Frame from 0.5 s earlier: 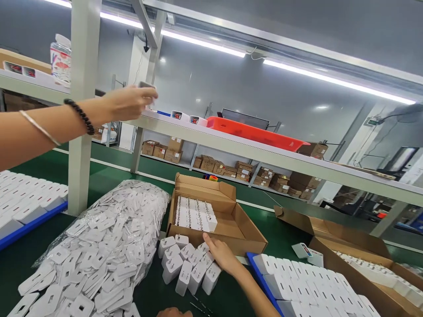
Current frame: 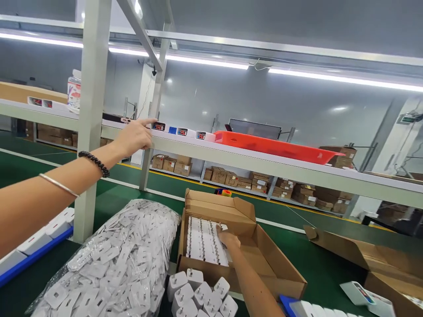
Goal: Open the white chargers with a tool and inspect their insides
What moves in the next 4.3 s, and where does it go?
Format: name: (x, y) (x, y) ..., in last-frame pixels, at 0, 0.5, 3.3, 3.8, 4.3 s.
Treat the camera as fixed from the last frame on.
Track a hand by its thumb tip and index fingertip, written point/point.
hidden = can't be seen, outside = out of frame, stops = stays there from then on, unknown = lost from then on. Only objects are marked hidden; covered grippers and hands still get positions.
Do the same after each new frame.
white charger: (222, 231) (236, 231) hidden hidden hidden
left hand: (143, 123)/(158, 149) (186, 261)/(187, 255) unknown
right hand: (218, 231)/(222, 231) (234, 226)/(238, 224) unknown

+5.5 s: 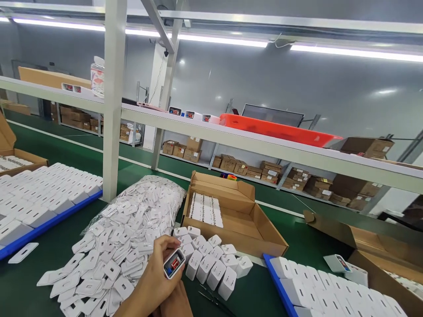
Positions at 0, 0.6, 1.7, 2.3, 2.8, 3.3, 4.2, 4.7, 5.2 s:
white charger: (174, 263) (189, 271) (209, 294) (205, 275) (219, 297) (211, 287) (222, 286) outside outside
white slotted charger cover: hidden hidden outside (234, 298) (217, 293) (208, 293) (212, 307) hidden hidden
left hand: (179, 261)/(173, 241) (185, 274)/(192, 247) (183, 294)/(216, 288) (205, 289)/(209, 271) outside/(216, 305) (212, 298)/(214, 295) (212, 299)/(210, 271) unknown
right hand: (151, 300)/(150, 279) outside/(180, 306) (205, 298)/(205, 314) (234, 295)/(237, 286) (224, 294)/(218, 297) (212, 305)/(203, 296) (217, 294)/(216, 273) unknown

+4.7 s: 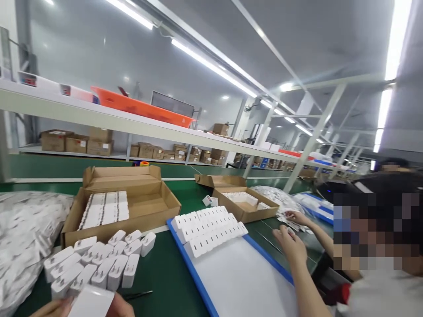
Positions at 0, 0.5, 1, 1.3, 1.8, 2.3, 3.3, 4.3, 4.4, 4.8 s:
white charger: (163, 276) (206, 273) (199, 265) (199, 266) (189, 260) stops
white charger: hidden hidden hidden hidden hidden (85, 297) (79, 286) (80, 287) (81, 285) (78, 301)
white slotted charger cover: hidden hidden hidden hidden hidden hidden (114, 286) (114, 287) (121, 277) (83, 291)

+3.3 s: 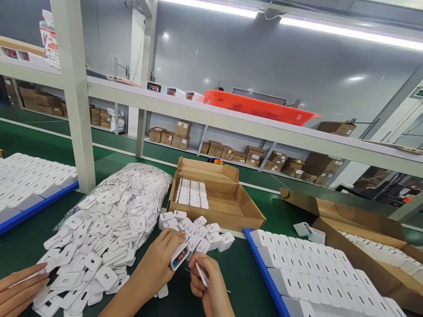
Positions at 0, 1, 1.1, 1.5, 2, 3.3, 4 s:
white charger: (179, 255) (182, 257) (182, 256) (187, 269) (186, 269) (182, 260) (193, 254)
white slotted charger cover: (202, 274) (204, 276) (211, 272) (187, 263) (186, 260) (180, 257) (189, 261)
left hand: (173, 251)/(189, 243) (185, 261)/(191, 250) (190, 266)/(192, 255) (201, 285)/(196, 275) (192, 272)/(192, 270) (182, 254)/(182, 256) (190, 250)/(188, 237)
right hand: (194, 251)/(191, 265) (199, 260)/(192, 274) (206, 259)/(200, 266) (196, 265)/(188, 265) (197, 268)/(187, 266) (188, 260)/(182, 244) (193, 257)/(190, 249)

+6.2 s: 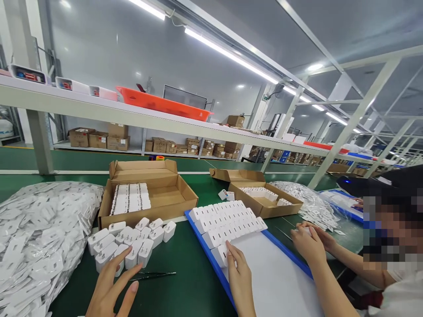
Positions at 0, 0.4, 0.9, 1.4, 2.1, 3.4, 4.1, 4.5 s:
white charger: (226, 254) (213, 239) (223, 245) stops
white charger: hidden hidden (116, 254) (108, 265) (119, 259) (126, 264) (127, 272) (131, 278)
white slotted charger cover: hidden hidden hidden hidden (135, 260) (148, 249) (133, 253) hidden
right hand: (229, 250)/(224, 241) (205, 240)/(206, 229) (152, 244)/(149, 243) (120, 258)/(110, 273) (132, 250)/(131, 268) (144, 249)/(138, 243) (138, 258)/(127, 254) (149, 243)/(143, 268)

